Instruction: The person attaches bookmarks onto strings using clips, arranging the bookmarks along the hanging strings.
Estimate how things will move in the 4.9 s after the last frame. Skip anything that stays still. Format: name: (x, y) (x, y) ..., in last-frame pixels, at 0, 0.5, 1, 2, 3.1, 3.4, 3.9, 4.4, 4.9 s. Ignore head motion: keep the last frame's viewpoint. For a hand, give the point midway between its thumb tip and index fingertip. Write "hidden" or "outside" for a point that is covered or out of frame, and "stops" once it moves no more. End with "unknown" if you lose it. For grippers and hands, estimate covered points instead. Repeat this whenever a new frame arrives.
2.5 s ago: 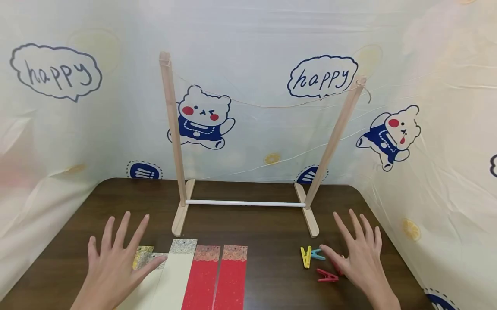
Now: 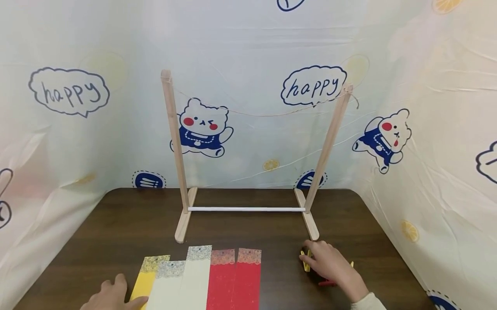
yellow bookmark: hidden hidden (131, 279) (129, 275) (127, 263) (129, 259) (134, 250) (142, 239) (150, 228)
yellow clip: (305, 260) (305, 261) (307, 262) (306, 256) (297, 247) (297, 240) (291, 224) (282, 203) (266, 188)
right hand: (294, 254) (296, 257) (299, 259) (295, 252) (289, 247) (287, 240) (285, 226) (278, 205) (262, 190)

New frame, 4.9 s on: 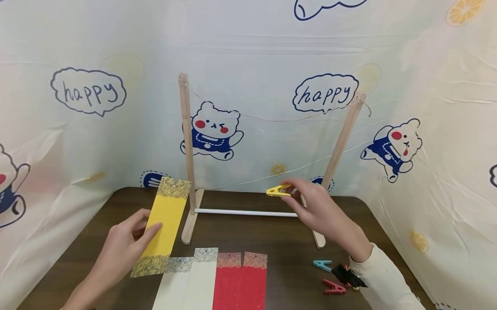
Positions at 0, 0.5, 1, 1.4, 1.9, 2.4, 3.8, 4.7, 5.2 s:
yellow bookmark: (162, 227) (166, 210) (166, 187) (171, 172) (171, 147) (179, 139) (181, 136) stops
yellow clip: (278, 191) (265, 168) (248, 144) (231, 119) (217, 99) (204, 90) (206, 92) (203, 98) (203, 98)
left hand: (153, 223) (155, 209) (155, 187) (160, 170) (161, 145) (169, 134) (171, 130) (152, 144) (150, 159)
right hand: (273, 193) (259, 170) (245, 145) (228, 120) (213, 98) (198, 89) (203, 91) (221, 102) (230, 117)

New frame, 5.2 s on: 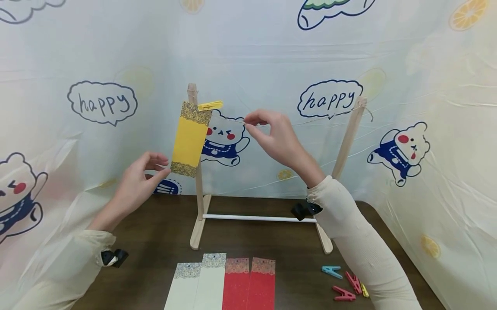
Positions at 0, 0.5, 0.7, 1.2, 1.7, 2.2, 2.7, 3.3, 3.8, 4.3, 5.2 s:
left hand: (160, 165) (161, 175) (161, 180) (160, 194) (160, 208) (160, 222) (165, 241) (174, 268) (173, 277) unknown
right hand: (237, 123) (246, 138) (250, 145) (260, 165) (271, 181) (282, 202) (295, 221) (318, 251) (328, 265) (331, 269) (336, 271)

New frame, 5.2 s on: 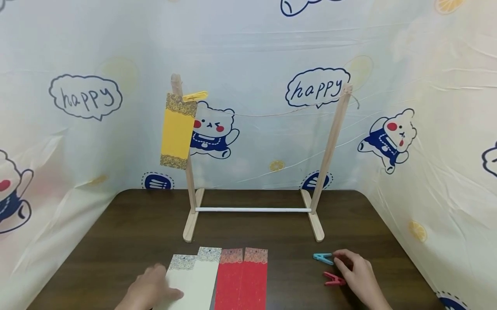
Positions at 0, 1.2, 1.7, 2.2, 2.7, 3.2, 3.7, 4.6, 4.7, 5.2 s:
white bookmark: (179, 287) (181, 282) (182, 271) (184, 269) (184, 269) (187, 268) (189, 270) (188, 255) (187, 253) (190, 240)
blue clip: (322, 257) (322, 257) (322, 257) (322, 257) (322, 257) (322, 257) (322, 252) (318, 233) (317, 230) (311, 220)
left hand: (166, 288) (176, 273) (175, 258) (175, 254) (176, 254) (179, 253) (182, 254) (180, 241) (180, 239) (183, 226)
right hand: (327, 259) (329, 265) (334, 264) (331, 263) (332, 264) (320, 258) (321, 254) (314, 232) (313, 229) (309, 222)

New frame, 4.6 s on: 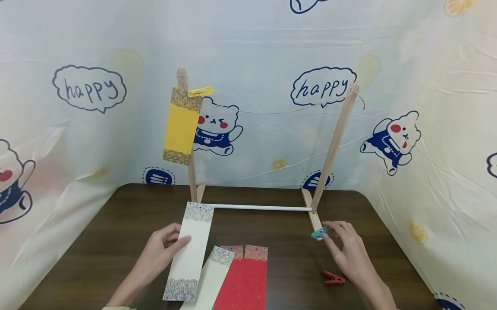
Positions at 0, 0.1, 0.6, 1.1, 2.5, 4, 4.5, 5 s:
white bookmark: (190, 251) (190, 249) (193, 236) (196, 221) (204, 192) (214, 153) (216, 147) (216, 146)
blue clip: (320, 232) (319, 230) (314, 219) (307, 208) (295, 178) (242, 119) (230, 99) (225, 100)
left hand: (182, 237) (181, 235) (185, 222) (187, 209) (195, 182) (203, 144) (205, 137) (206, 134)
right hand: (315, 231) (314, 229) (311, 221) (305, 207) (293, 177) (239, 114) (226, 92) (220, 92)

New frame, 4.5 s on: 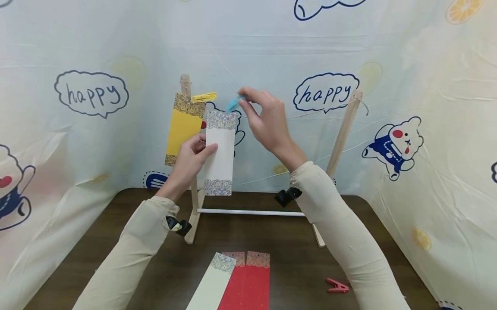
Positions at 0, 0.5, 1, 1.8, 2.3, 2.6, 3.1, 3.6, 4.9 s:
blue clip: (234, 104) (228, 105) (230, 107) (227, 117) (225, 121) stops
left hand: (208, 142) (209, 139) (208, 142) (207, 149) (200, 155) (197, 161) (200, 175) (204, 187) (193, 243)
right hand: (231, 98) (223, 98) (225, 97) (220, 106) (235, 116) (251, 132) (264, 156) (274, 170) (311, 234)

